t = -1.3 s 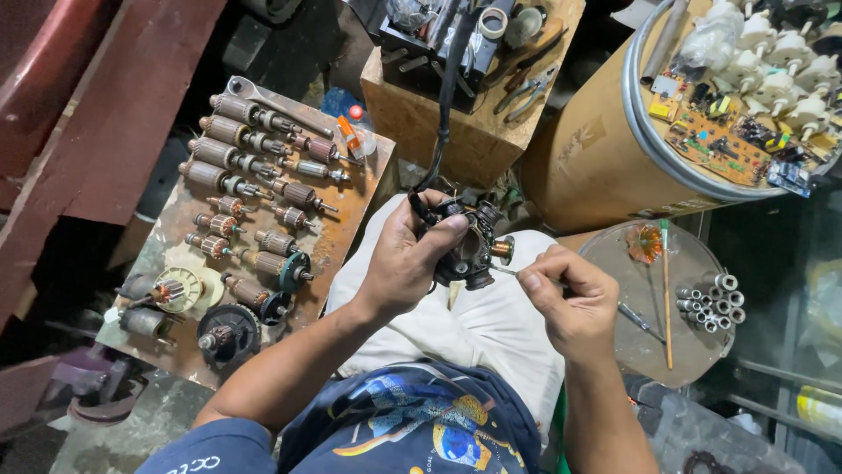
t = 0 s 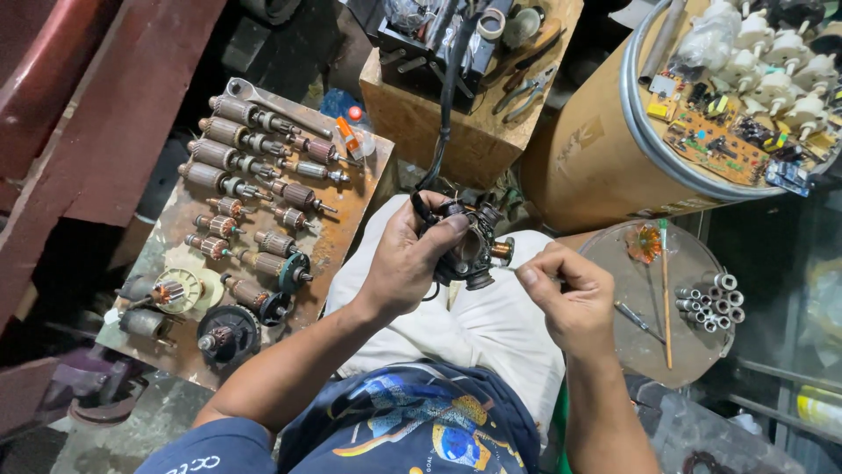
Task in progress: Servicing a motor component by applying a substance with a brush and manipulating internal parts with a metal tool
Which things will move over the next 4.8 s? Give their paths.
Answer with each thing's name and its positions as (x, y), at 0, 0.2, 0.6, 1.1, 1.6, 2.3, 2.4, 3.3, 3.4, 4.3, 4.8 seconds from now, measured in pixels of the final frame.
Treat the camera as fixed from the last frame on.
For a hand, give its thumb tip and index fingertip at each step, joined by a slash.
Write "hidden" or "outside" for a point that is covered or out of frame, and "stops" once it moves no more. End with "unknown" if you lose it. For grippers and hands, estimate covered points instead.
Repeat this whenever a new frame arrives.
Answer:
thin pale metal tool: (505, 270) (522, 257) (522, 256) (517, 245) (517, 261) (519, 245) (519, 262) (511, 273) (521, 272) (524, 255) (527, 239)
right hand: (523, 271)/(525, 283) (536, 259)/(534, 268) (538, 256)/(536, 266) (536, 250)/(533, 258) (527, 262)/(527, 271) (538, 251)/(535, 259) (527, 264)/(528, 275) (527, 273)/(528, 283) (539, 274)/(538, 280) (543, 257)/(540, 264) (545, 244)/(542, 250)

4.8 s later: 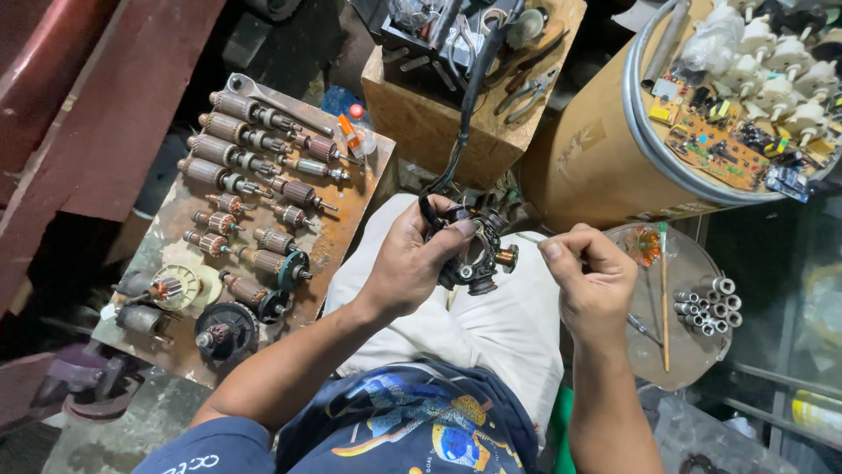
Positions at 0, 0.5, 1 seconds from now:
black motor stator with copper coil and cable: (472, 249) (501, 218) (565, 205)
left hand: (468, 226)/(462, 220) (489, 185)/(486, 189) (557, 175)/(552, 177)
right hand: (548, 245)/(545, 250) (539, 267)/(549, 239) (570, 254)/(598, 219)

